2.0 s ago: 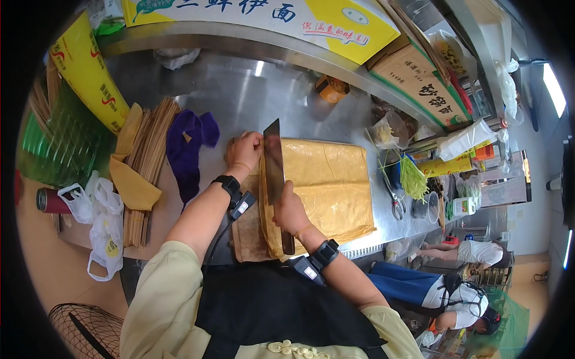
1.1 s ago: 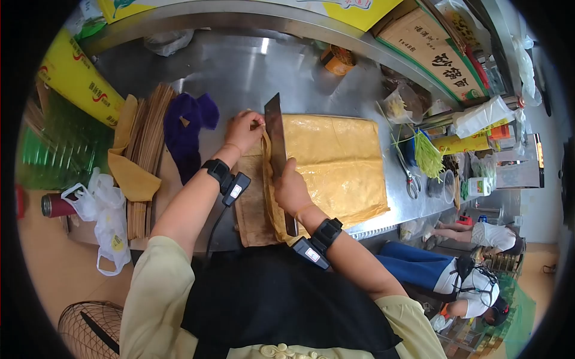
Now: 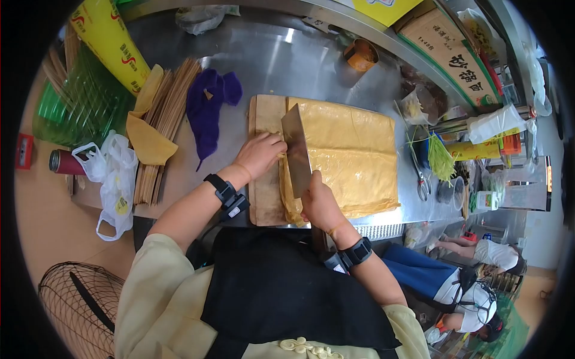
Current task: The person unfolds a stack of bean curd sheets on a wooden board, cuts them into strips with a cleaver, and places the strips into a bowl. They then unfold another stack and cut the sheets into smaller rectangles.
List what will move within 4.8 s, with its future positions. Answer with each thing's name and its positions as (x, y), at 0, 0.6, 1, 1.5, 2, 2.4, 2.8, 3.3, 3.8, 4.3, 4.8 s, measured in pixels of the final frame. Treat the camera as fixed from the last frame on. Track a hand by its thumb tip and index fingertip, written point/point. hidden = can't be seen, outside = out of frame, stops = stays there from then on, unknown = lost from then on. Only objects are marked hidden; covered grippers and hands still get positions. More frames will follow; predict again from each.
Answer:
steel cleaver with wooden handle: (298, 160) (297, 168) (295, 165) (299, 177) (300, 196) (299, 199) (299, 199) (297, 190) (300, 185) (374, 189) (402, 222)
bunch of yellow bean curd strips: (285, 178) (283, 178) (282, 183) (282, 193) (282, 194) (281, 197) (281, 199) (281, 201) (279, 203) (242, 164) (270, 150)
left hand: (277, 158)/(283, 151) (284, 163)/(282, 156) (283, 168)/(281, 163) (282, 195)/(281, 185) (281, 197)/(282, 188) (284, 207)/(286, 197) (285, 208)/(286, 197) (285, 214)/(286, 200) (285, 223)/(285, 213) (251, 162)/(251, 152) (277, 136)/(284, 138)
right hand: (306, 190)/(311, 183) (303, 202)/(310, 191) (298, 202)/(307, 188) (308, 211)/(314, 205) (313, 238)/(318, 227) (309, 238)/(316, 227) (308, 239)/(315, 227) (303, 227)/(311, 216) (304, 218)/(309, 211) (370, 220)/(375, 209) (395, 244)/(399, 238)

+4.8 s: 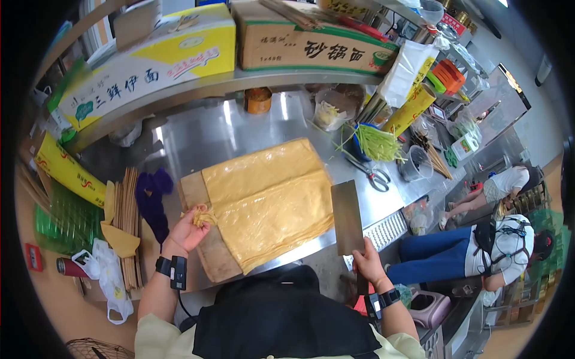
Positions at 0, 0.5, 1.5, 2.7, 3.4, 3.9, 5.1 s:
steel cleaver with wooden handle: (349, 226) (369, 205) (392, 218) (255, 210) (264, 178) (360, 178) (332, 157)
bunch of yellow bean curd strips: (203, 218) (279, 164) (328, 109) stops
left hand: (194, 206)/(200, 205) (289, 147)/(291, 148) (329, 112)/(326, 109) (241, 220)/(240, 213) (259, 183)/(264, 176) (262, 273)/(272, 248) (311, 163)/(304, 144)
right hand: (352, 251)/(355, 243) (381, 227)/(379, 218) (401, 241)/(401, 235) (332, 107)/(332, 103) (319, 179)/(309, 162) (369, 208)/(365, 209) (344, 179)/(345, 176)

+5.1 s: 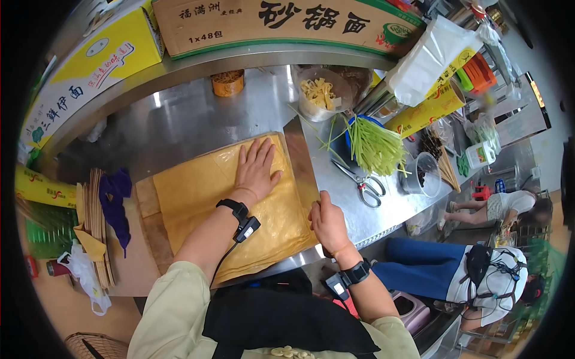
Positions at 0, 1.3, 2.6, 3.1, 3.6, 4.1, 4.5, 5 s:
steel cleaver with wooden handle: (303, 171) (289, 166) (290, 162) (287, 162) (287, 160) (291, 163) (298, 191) (302, 199)
left hand: (278, 171)/(272, 145) (278, 171)/(273, 143) (280, 170)/(276, 143) (278, 170)/(272, 144) (278, 171)/(272, 143) (283, 185)/(277, 162) unknown
right hand: (314, 204)/(318, 198) (297, 205)/(300, 197) (300, 203)/(303, 194) (297, 200)/(301, 189) (298, 193)/(302, 183) (305, 192)/(309, 183) (310, 225)/(315, 214) (313, 233)/(318, 220)

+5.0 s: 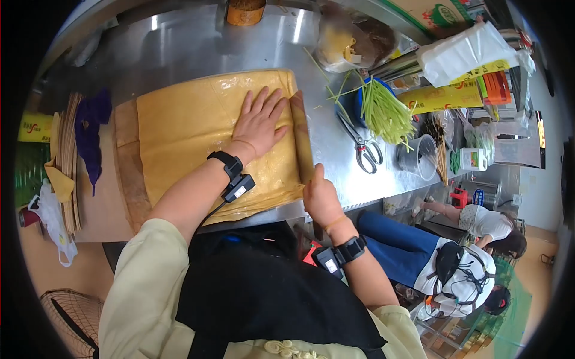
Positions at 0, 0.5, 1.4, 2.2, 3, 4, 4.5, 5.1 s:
steel cleaver with wooden handle: (303, 145) (301, 137) (304, 168) (317, 160) (367, 189) (359, 170) (377, 195) (384, 205)
bunch of yellow bean curd strips: (300, 106) (300, 106) (300, 106) (300, 106) (307, 143) (297, 112) (319, 69) (344, 49)
left hand: (285, 126)/(284, 98) (294, 155)/(290, 122) (294, 155)/(291, 122) (294, 157)/(295, 124) (308, 137)/(314, 135) (304, 117)/(304, 104) (343, 51)/(342, 49) (352, 51)/(358, 35)
right hand: (307, 186)/(316, 172) (306, 179)/(312, 169) (306, 213)/(314, 201) (322, 197)/(326, 190) (364, 220)/(365, 214) (359, 208)/(361, 202) (376, 229)/(376, 224) (381, 238)/(383, 235)

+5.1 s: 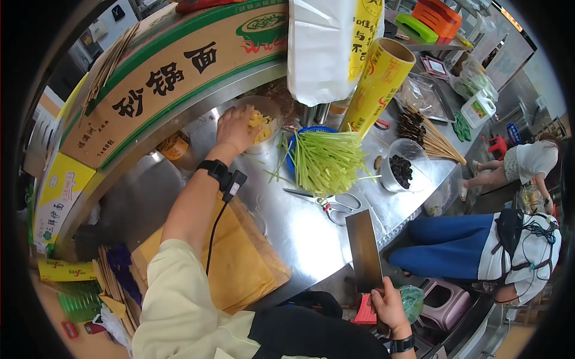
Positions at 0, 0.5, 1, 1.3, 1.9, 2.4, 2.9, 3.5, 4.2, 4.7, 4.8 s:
steel cleaver with wooden handle: (366, 257) (355, 258) (334, 261) (344, 264) (304, 253) (233, 280) (237, 276) (245, 291) (245, 277) (248, 291) (248, 293)
small yellow bean curd scrap: hidden (280, 272) (281, 268) (255, 195) hidden hidden hidden hidden hidden hidden hidden
left hand: (255, 129)/(249, 110) (259, 148)/(254, 143) (276, 266)/(279, 262) (251, 185)/(252, 185) (211, 272)/(209, 257) (230, 325)/(221, 316) (256, 307)/(252, 295) (260, 310)/(256, 298) (266, 303)/(260, 293) stops
right hand: (372, 292)/(375, 287) (366, 294)/(367, 290) (349, 298)/(352, 291) (357, 301)/(357, 295) (331, 281)/(333, 280) (267, 295)/(269, 292) (271, 277)/(269, 272) (277, 282)/(275, 277) (279, 268)/(279, 264) (282, 279)/(278, 275) (280, 281)/(277, 277)

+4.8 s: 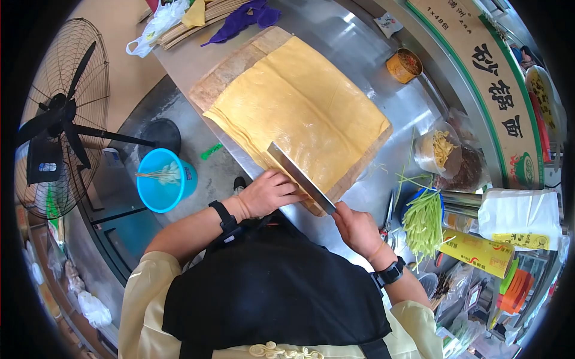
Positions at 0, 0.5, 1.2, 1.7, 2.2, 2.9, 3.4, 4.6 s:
steel cleaver with wooden handle: (305, 181) (308, 175) (296, 179) (292, 176) (292, 174) (287, 171) (282, 169) (262, 148)
long yellow bean curd edge strip: hidden hidden hidden hidden (258, 162) (251, 155) (252, 154) (236, 143)
left hand: (288, 201)/(305, 195) (282, 201)/(297, 193) (278, 202)/(293, 194) (279, 200)/(294, 193) (278, 199)/(291, 193) (265, 185)/(276, 178) (264, 186)/(272, 181) (232, 154)/(238, 145)
right hand: (335, 217)/(339, 213) (335, 213)/(340, 209) (327, 214)/(331, 210) (322, 212)/(326, 206) (320, 207)/(326, 200) (313, 206)/(320, 202) (308, 206)/(315, 200) (286, 185)/(292, 175)

